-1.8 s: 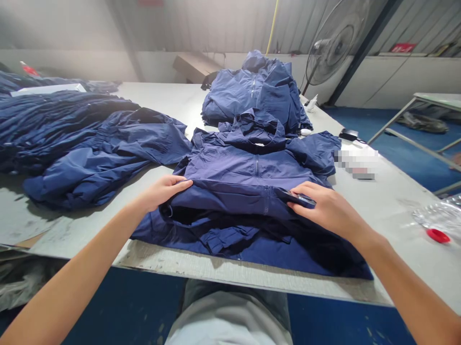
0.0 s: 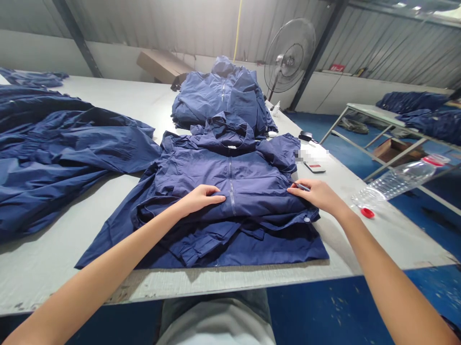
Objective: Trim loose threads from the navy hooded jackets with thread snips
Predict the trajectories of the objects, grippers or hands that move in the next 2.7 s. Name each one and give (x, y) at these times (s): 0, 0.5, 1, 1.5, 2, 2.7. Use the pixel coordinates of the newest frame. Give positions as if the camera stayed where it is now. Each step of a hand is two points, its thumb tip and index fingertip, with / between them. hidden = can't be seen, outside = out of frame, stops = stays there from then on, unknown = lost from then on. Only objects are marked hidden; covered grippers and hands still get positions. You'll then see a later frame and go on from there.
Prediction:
dark thread snips: (302, 187) (249, 200) (243, 203) (246, 201) stops
left hand: (227, 197)/(221, 202) (224, 200)/(223, 203) (222, 204)/(221, 202) (225, 203)/(226, 204) (226, 203)/(232, 202) (227, 204)/(233, 203)
right hand: (288, 189)/(292, 192) (242, 197)/(241, 194) (237, 204)/(236, 198) (240, 201)/(241, 197) (239, 201)/(240, 195) (241, 199)/(241, 192)

